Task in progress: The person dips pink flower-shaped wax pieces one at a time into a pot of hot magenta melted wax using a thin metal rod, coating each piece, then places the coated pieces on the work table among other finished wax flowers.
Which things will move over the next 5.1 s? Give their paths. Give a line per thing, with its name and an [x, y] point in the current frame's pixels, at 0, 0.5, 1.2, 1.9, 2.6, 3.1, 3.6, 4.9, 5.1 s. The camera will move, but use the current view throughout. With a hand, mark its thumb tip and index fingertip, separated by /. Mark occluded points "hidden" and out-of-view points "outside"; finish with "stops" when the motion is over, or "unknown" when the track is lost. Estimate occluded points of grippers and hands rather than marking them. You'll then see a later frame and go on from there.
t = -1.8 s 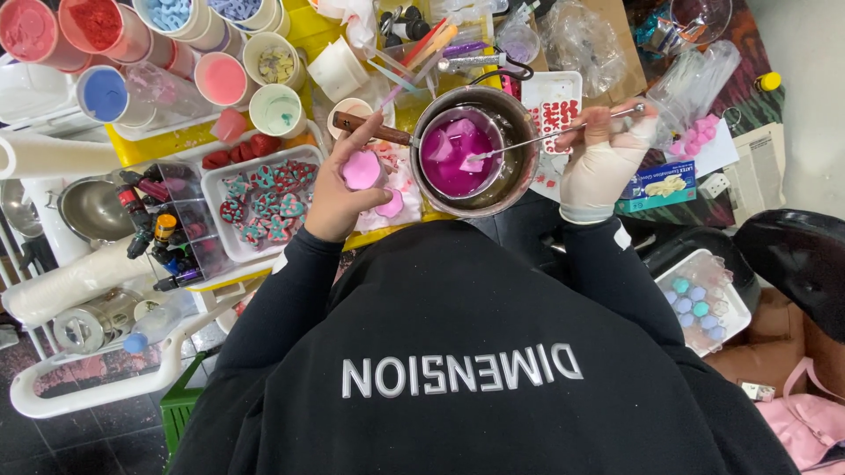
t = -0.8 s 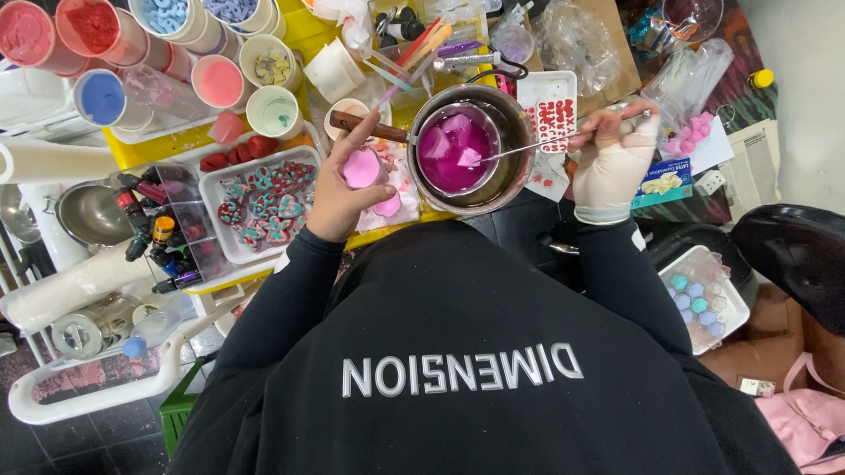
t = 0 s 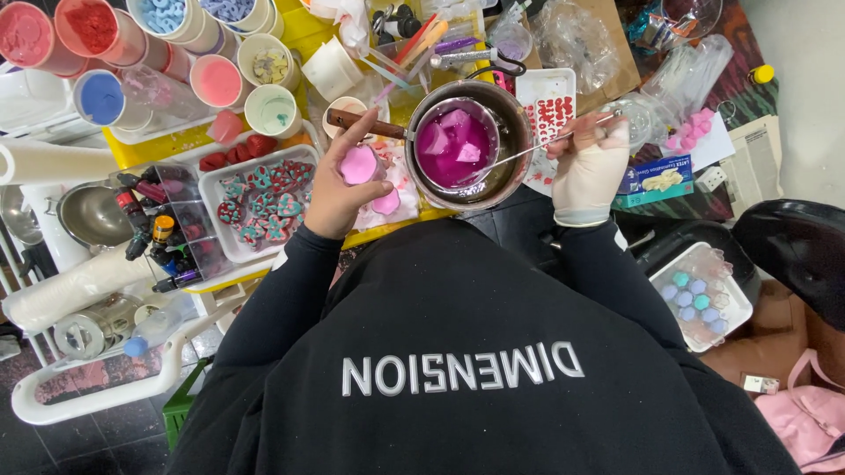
thin metal rod: [545, 144] [574, 136] [592, 130] [541, 197] [483, 229] [485, 224] [509, 176] [493, 136] [492, 132]
pink flower-shaped wax piece in clear mold: [357, 164] [357, 164] [347, 189] [413, 200] [406, 202] [412, 204] [419, 207] stops
left hand: [386, 191]/[372, 114] [385, 190]/[372, 114] [373, 207]/[362, 169] [435, 207]/[422, 158] [432, 210]/[416, 152] [437, 204]/[423, 167] [441, 210]/[451, 160] [445, 215]/[449, 152] [446, 213]/[449, 148]
right hand: [594, 115]/[593, 120] [639, 115]/[631, 131] [672, 117]/[653, 120] [740, 164]/[610, 214] [606, 263]/[533, 254] [592, 240]/[533, 249] [636, 120]/[561, 197] [593, 33]/[546, 131] [586, 31]/[543, 129]

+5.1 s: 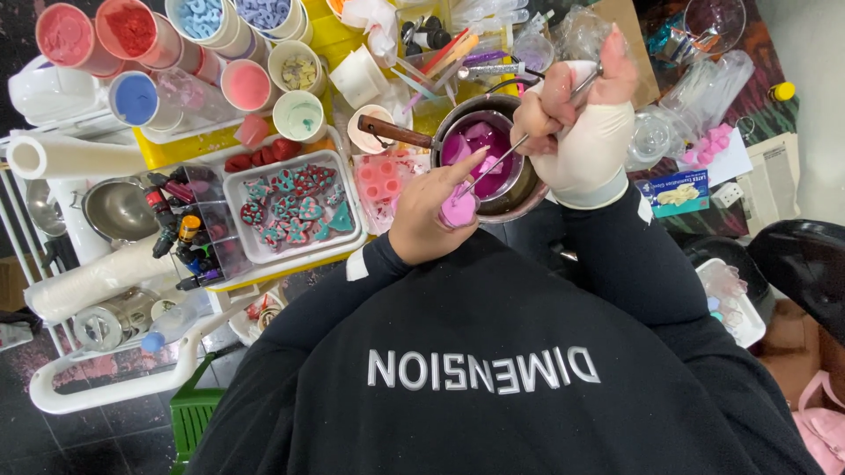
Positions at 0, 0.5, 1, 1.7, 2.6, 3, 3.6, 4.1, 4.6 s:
thin metal rod: [528, 136] [529, 204] [505, 235] [557, 197] [593, 153] [533, 191] [506, 186] [511, 209] [538, 219]
pink flower-shaped wax piece in clear mold: [458, 207] [458, 193] [463, 189] [473, 196] [428, 189] [369, 148] [359, 140] stops
left hand: [473, 214]/[483, 150] [474, 197]/[471, 125] [477, 193]/[484, 145] [487, 198]/[497, 160] [448, 193]/[440, 142] [388, 136]/[362, 101] [393, 126]/[366, 109] stops
right hand: [632, 40]/[579, 135] [642, 209]/[565, 229] [572, 297]/[527, 270] [676, 200]/[589, 227] [718, 163]/[628, 172] [564, 200]/[546, 210] [521, 203]/[491, 196] [527, 227]/[502, 224] [559, 257]/[545, 246]

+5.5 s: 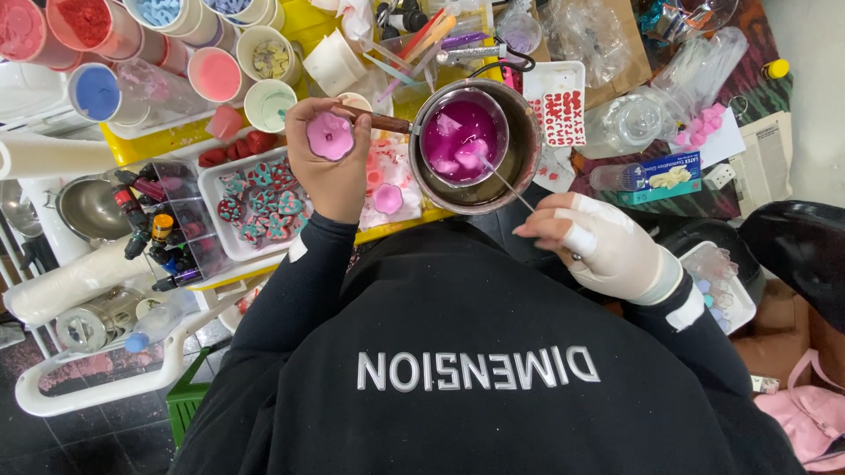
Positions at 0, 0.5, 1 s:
thin metal rod: [528, 206] [566, 202] [576, 160]
pink flower-shaped wax piece in clear mold: [330, 136] [330, 138] [348, 179]
left hand: [367, 118]/[333, 105] [367, 120]/[333, 106] [376, 149]/[351, 152]
right hand: [550, 240]/[526, 229] [585, 245]/[579, 229] [661, 175]/[617, 176]

